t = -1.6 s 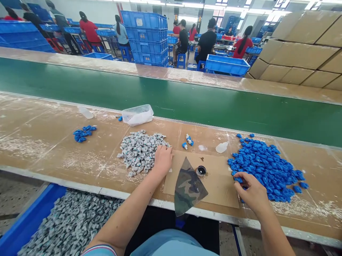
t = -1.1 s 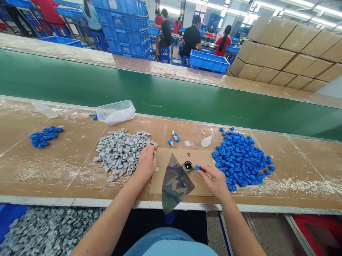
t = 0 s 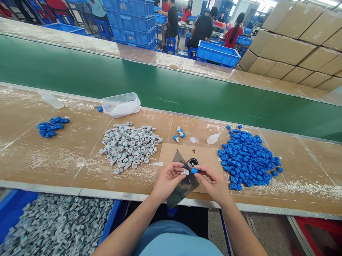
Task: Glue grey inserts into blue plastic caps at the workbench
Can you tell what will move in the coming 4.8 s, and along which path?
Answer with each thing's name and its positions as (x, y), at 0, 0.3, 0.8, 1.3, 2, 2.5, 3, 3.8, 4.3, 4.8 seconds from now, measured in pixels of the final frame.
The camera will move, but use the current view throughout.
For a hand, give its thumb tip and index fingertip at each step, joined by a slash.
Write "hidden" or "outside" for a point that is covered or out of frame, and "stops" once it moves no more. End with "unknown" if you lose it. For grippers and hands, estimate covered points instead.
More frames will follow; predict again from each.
blue plastic cap: (194, 171) (191, 176) (194, 177) (177, 142) (177, 139) hidden hidden hidden hidden hidden
grey insert: (185, 172) (186, 177) (189, 178) (174, 143) hidden hidden hidden hidden hidden hidden
blue plastic cap: hidden hidden hidden hidden (219, 162) (199, 163) (199, 164) (192, 180) (194, 177) (178, 140)
grey insert: hidden hidden hidden hidden hidden (169, 151) (179, 164) (187, 180) (190, 178) (175, 140)
left hand: (188, 176)/(183, 168) (190, 180)/(187, 171) (194, 180)/(189, 175) (176, 144)/(176, 141) (162, 143)/(164, 143) (168, 151)/(172, 149) (180, 167)/(180, 161) (189, 182)/(191, 171) (193, 180)/(191, 172) (175, 141)/(177, 139)
right hand: (197, 174)/(193, 168) (193, 178)/(188, 175) (193, 181)/(189, 177) (224, 161)/(224, 162) (218, 164)/(216, 160) (201, 164)/(196, 162) (201, 166)/(197, 163) (192, 182)/(189, 181) (194, 181)/(190, 177) (226, 169)/(221, 167)

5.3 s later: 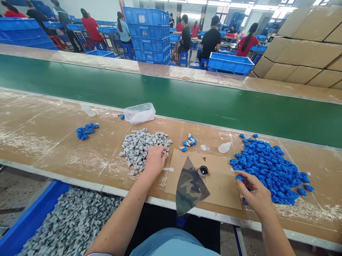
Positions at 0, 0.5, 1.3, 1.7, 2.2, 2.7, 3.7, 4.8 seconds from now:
blue plastic cap: (239, 178) (219, 174) (209, 172) (201, 179) (201, 182) (201, 188) (204, 188) (206, 196)
grey insert: hidden hidden (180, 159) (196, 178) (197, 183) (197, 188) (201, 188) (203, 193)
left hand: (164, 153)/(167, 152) (164, 149)/(169, 151) (181, 160)/(183, 157) (198, 181)/(196, 175) (200, 185)/(200, 177) (198, 189)/(202, 183) (206, 189)/(199, 182) (200, 196)/(202, 190)
right hand: (238, 179)/(235, 175) (219, 176)/(215, 170) (211, 174)/(207, 170) (205, 182)/(201, 178) (203, 185)/(200, 181) (203, 191)/(199, 190) (204, 193)/(202, 179) (211, 199)/(208, 195)

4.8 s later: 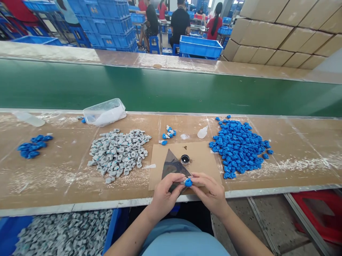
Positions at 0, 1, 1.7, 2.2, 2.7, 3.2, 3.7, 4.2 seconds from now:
blue plastic cap: (188, 183) (166, 141) (163, 143) stops
grey insert: (185, 181) (164, 141) (160, 142) stops
blue plastic cap: hidden (223, 173) (220, 164) (197, 161) (189, 159) (187, 166) (182, 176) (184, 177)
grey insert: hidden hidden hidden (150, 151) (165, 165) (176, 170) (178, 177) (180, 178)
left hand: (184, 185)/(184, 178) (164, 144)/(164, 140) (136, 157)/(140, 155) (147, 154)/(152, 152) (167, 166)/(167, 163) (177, 172)/(176, 167) (181, 179)/(182, 169) (183, 179)/(183, 170)
right hand: (193, 185)/(189, 182) (220, 172)/(219, 171) (219, 168)/(219, 162) (198, 164)/(196, 159) (191, 160)/(186, 158) (190, 168)/(185, 165) (184, 178)/(180, 177) (186, 180)/(180, 178)

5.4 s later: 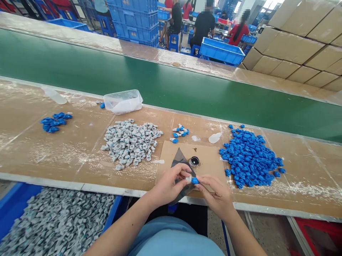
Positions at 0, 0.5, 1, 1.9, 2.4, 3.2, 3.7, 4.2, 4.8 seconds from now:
blue plastic cap: (194, 181) (194, 184) (194, 186) (194, 183) (196, 189) (196, 197) (187, 168) hidden hidden
grey insert: (189, 179) (190, 184) (190, 186) (191, 182) (193, 188) (193, 196) (183, 169) hidden hidden
left hand: (188, 181)/(190, 173) (191, 184)/(195, 178) (189, 187)/(197, 178) (192, 183)/(188, 193) (193, 189)/(190, 199) (192, 199)/(195, 197) (185, 171)/(183, 176) (182, 137)/(179, 138) (147, 161)/(153, 159)
right hand: (200, 184)/(195, 181) (198, 188)/(194, 185) (200, 189)/(193, 186) (197, 186)/(194, 183) (198, 192)/(195, 188) (202, 201)/(201, 193) (222, 177)/(217, 173) (225, 171)/(225, 171) (220, 174)/(221, 168)

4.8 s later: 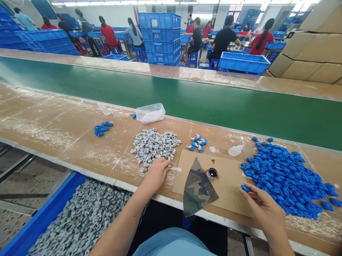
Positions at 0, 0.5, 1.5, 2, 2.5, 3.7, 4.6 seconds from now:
blue plastic cap: (245, 188) (219, 176) (211, 183) (207, 191) (205, 174) hidden hidden
grey insert: hidden (171, 168) (201, 183) (203, 191) (201, 175) hidden hidden
blue plastic cap: hidden hidden hidden hidden hidden (237, 185) (216, 174)
left hand: (166, 167)/(171, 165) (170, 169)/(172, 171) (203, 187)/(200, 179) (205, 194)/(206, 184) (205, 177)/(202, 172) (170, 160)/(175, 160) (183, 170)/(186, 169)
right hand: (242, 191)/(243, 185) (221, 178)/(218, 175) (215, 187)/(212, 182) (210, 195)/(206, 192) (224, 187)/(220, 180) (233, 184)/(231, 181) (218, 176)/(212, 173)

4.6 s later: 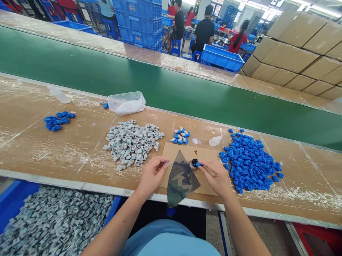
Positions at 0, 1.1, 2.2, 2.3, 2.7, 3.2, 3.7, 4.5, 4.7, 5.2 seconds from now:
blue plastic cap: (198, 164) (191, 178) hidden hidden hidden hidden hidden hidden hidden hidden
grey insert: (167, 163) (187, 178) hidden hidden hidden hidden hidden hidden hidden hidden
blue plastic cap: hidden hidden (226, 167) (226, 166) (207, 167) (198, 163) (198, 168) (193, 174) (188, 157) (175, 140)
grey insert: hidden hidden hidden hidden hidden (171, 164) (185, 170) (189, 175) (184, 158) hidden
left hand: (167, 163)/(169, 162) (191, 181)/(190, 172) (160, 145)/(164, 141) (153, 147)/(157, 145) (157, 149)/(160, 149) (172, 165)/(174, 162) (186, 172)/(184, 167) (194, 176)/(191, 170) (186, 159)/(185, 155) (172, 145)/(173, 140)
right hand: (201, 166)/(195, 163) (193, 181)/(190, 179) (226, 166)/(225, 165) (226, 166)/(226, 165) (207, 169)/(205, 166) (201, 166)/(196, 163) (200, 171)/(197, 167) (194, 178)/(191, 174) (203, 171)/(199, 164) (214, 148)/(220, 142)

